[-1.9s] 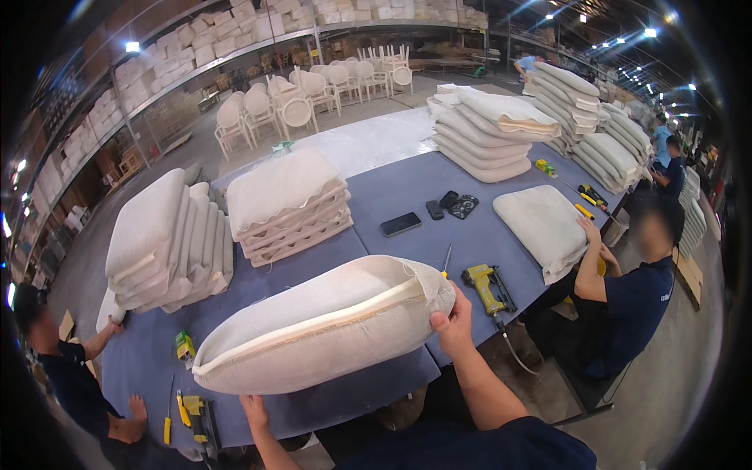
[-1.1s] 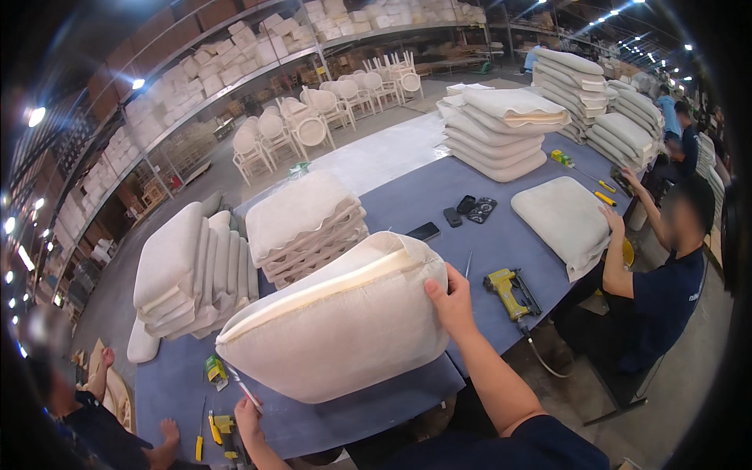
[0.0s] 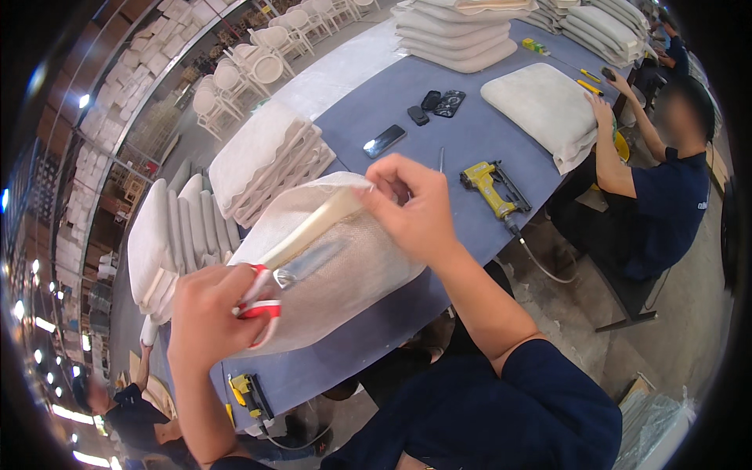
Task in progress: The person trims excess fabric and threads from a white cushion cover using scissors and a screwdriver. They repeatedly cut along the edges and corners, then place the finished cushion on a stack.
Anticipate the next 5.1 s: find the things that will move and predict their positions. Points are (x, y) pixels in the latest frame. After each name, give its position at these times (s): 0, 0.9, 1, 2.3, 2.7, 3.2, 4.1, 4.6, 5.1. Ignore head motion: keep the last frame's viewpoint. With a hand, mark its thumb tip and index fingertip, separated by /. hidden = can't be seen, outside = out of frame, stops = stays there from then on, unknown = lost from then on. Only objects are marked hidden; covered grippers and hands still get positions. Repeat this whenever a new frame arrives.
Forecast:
white fabric-covered seat cushion: (323, 268) (330, 273) (330, 273) (337, 263) (336, 266) (333, 263) (333, 260) (340, 264) (336, 273)
red and white handled scissors: (276, 282) (302, 262) (302, 261) (306, 260) (303, 262) (298, 260) (299, 257) (312, 254) (307, 266)
left hand: (256, 304)/(241, 291) (275, 284)/(262, 273) (275, 283)/(266, 273) (265, 282)/(264, 268) (266, 283)/(259, 273) (261, 291)/(252, 275) (265, 288)/(259, 271) (260, 273)/(262, 259) (257, 276)/(253, 265)
right hand: (358, 189)/(372, 188) (368, 182)/(381, 196) (368, 183)/(380, 197) (372, 180)/(382, 196) (375, 178)/(384, 197) (375, 174)/(385, 194) (375, 173)/(384, 191) (373, 184)/(388, 201) (379, 189)/(393, 208)

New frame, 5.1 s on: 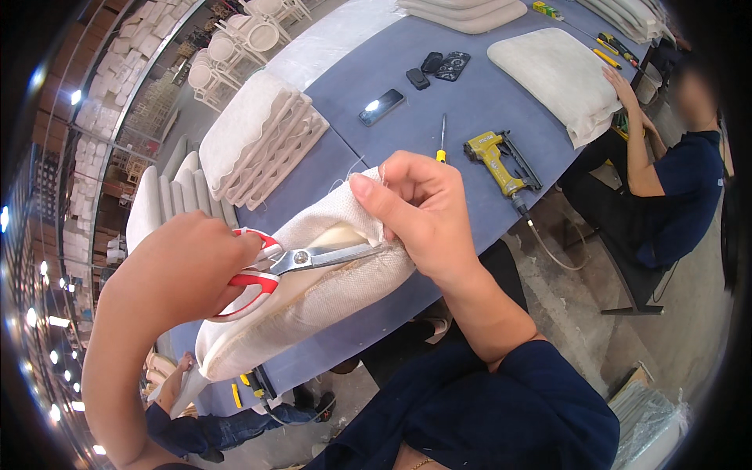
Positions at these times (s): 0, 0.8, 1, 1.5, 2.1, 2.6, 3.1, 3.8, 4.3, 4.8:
white fabric-covered seat cushion: (308, 284) (318, 267) (311, 278) (306, 277) (305, 292) (304, 292) (302, 291) (298, 282) stops
red and white handled scissors: (288, 262) (281, 265) (237, 285) (215, 241) (219, 245) (217, 244) (220, 244) (251, 202) (241, 189) (244, 185)
left hand: (235, 277)/(230, 265) (230, 286)/(215, 274) (218, 298)/(204, 286) (239, 259)/(227, 269) (242, 262)/(225, 278) (237, 260)/(222, 275) (237, 261)/(223, 269) (257, 235)/(252, 233) (263, 217)/(254, 217) (265, 213)/(255, 210)
right hand: (358, 182)/(377, 204) (348, 172)/(362, 191) (328, 175)/(337, 193) (385, 169)/(388, 151) (391, 236)/(388, 213) (389, 215)/(389, 205) (376, 238)/(390, 219) (387, 193)/(367, 184) (362, 168)/(348, 172) (360, 168)/(344, 170)

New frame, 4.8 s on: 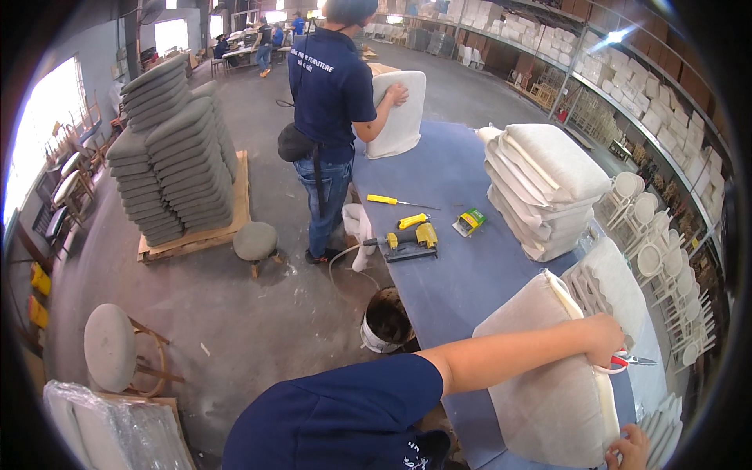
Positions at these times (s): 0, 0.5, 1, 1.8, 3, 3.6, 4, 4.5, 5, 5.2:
white fabric-covered seat cushion: (550, 378) (549, 380) (555, 379) (561, 370) (572, 383) (573, 399) (591, 409) (561, 395) (547, 378) (528, 356)
red and white handled scissors: (623, 361) (621, 363) (614, 356) (625, 342) (615, 336) (622, 339) (621, 344) (620, 332) (615, 309) (614, 304)
left hand: (602, 371)/(602, 354) (601, 372)/(601, 357) (604, 361)/(596, 348) (610, 350)/(605, 339) (616, 346)/(610, 332) (610, 355)/(607, 337) (609, 360)/(606, 340) (610, 345)/(616, 326) (604, 319)/(613, 305) (607, 312)/(614, 300)
right hand: (613, 456)/(614, 446) (610, 458)/(609, 450) (610, 457)/(608, 454) outside outside (601, 461)/(609, 458) (603, 462)/(605, 459) (605, 447)/(607, 442) (639, 454)/(629, 460) outside

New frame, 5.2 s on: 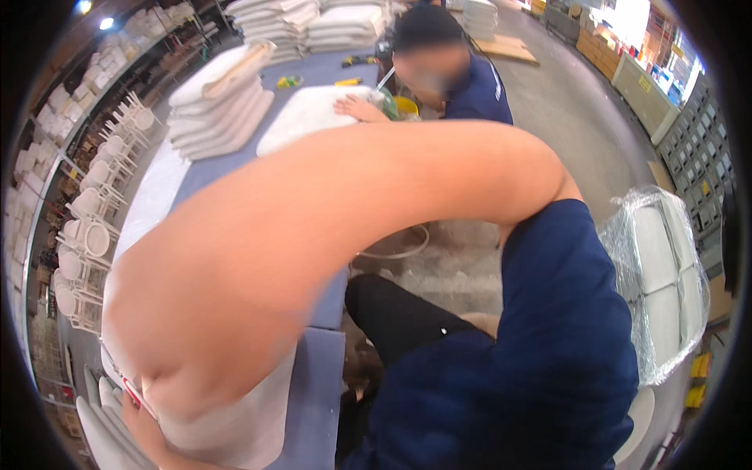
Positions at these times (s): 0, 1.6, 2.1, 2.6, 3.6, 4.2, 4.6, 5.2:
white fabric-covered seat cushion: (235, 417) hidden (249, 415) (219, 386) (219, 430) (203, 406) (202, 409) (204, 414)
red and white handled scissors: (129, 390) hidden hidden (125, 396) hidden outside outside hidden
right hand: (197, 373)/(226, 331) (371, 446)/(377, 445) (385, 363)/(379, 368) (383, 376)/(379, 381) (214, 352)/(185, 278) (175, 304)/(171, 272) (181, 310)/(176, 274) (191, 322)/(183, 276)

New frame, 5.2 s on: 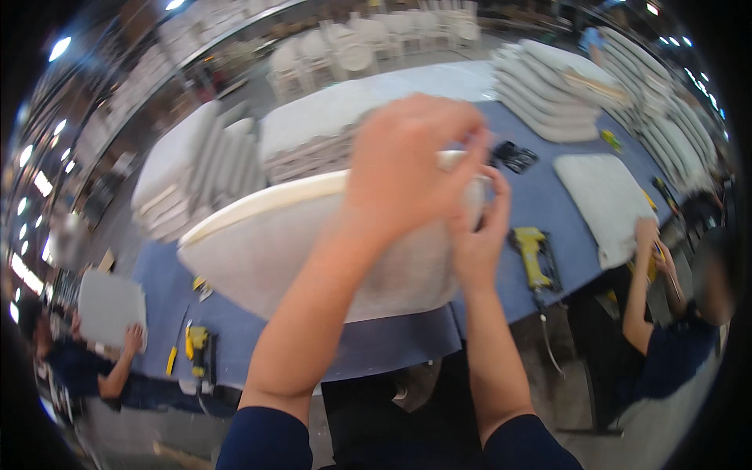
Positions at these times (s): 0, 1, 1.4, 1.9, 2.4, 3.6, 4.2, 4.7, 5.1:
white fabric-covered seat cushion: (329, 253) (350, 254) (354, 250) (357, 252) (348, 258) (345, 264) (336, 266) (355, 278) (333, 275)
left hand: (473, 149)/(466, 140) (466, 203)/(460, 185) (466, 211)/(466, 197) (466, 213)/(466, 201) (463, 214)/(464, 206) (467, 216)/(459, 204) (466, 220)/(466, 208) (474, 232)/(470, 224) (423, 362)/(413, 365)
right hand: (444, 201)/(481, 169) (477, 230)/(502, 197) (481, 219)/(490, 196) (486, 213)/(491, 208) (497, 210)/(493, 209) (525, 207)/(513, 208) (521, 248)/(511, 234) (496, 275)/(504, 249) (484, 237)/(498, 203)

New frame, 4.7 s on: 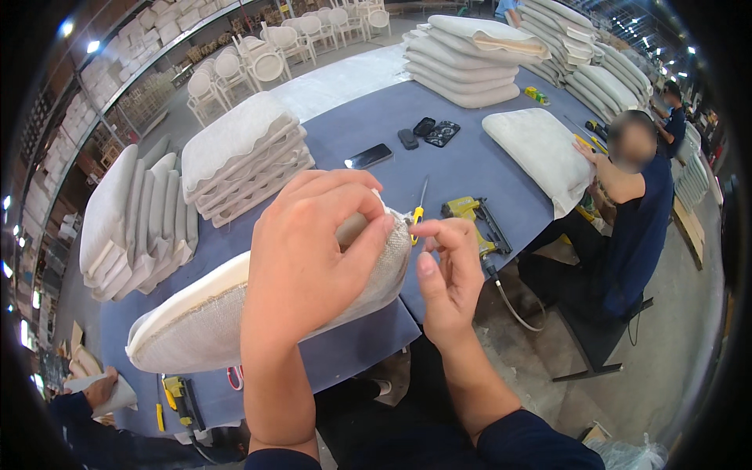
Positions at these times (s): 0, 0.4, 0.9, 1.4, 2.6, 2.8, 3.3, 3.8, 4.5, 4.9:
white fabric-covered seat cushion: (264, 300) (261, 297) (272, 295) (284, 274) (319, 281) (317, 286) (310, 279) (308, 280) (314, 284) (317, 290)
red and white handled scissors: (235, 377) (235, 377) (247, 374) (119, 398) (281, 313) (285, 322) (291, 319) (289, 329) (294, 329) (295, 336)
left hand: (375, 222)/(368, 215) (370, 362)/(361, 368) (252, 372)/(238, 371) (171, 407)/(155, 398) (258, 357)/(238, 333) (261, 365)/(237, 350) (275, 369)/(246, 365) (282, 385)/(253, 365) (286, 377)/(243, 367) (277, 374)/(251, 375)
right hand: (414, 259)/(417, 230) (392, 223)/(403, 184) (407, 260)/(413, 209) (339, 270)/(370, 228) (354, 298)/(382, 249) (353, 304)/(382, 252) (347, 293)/(375, 244) (344, 289)/(373, 244) (347, 302)/(377, 253) (351, 307)/(379, 257)

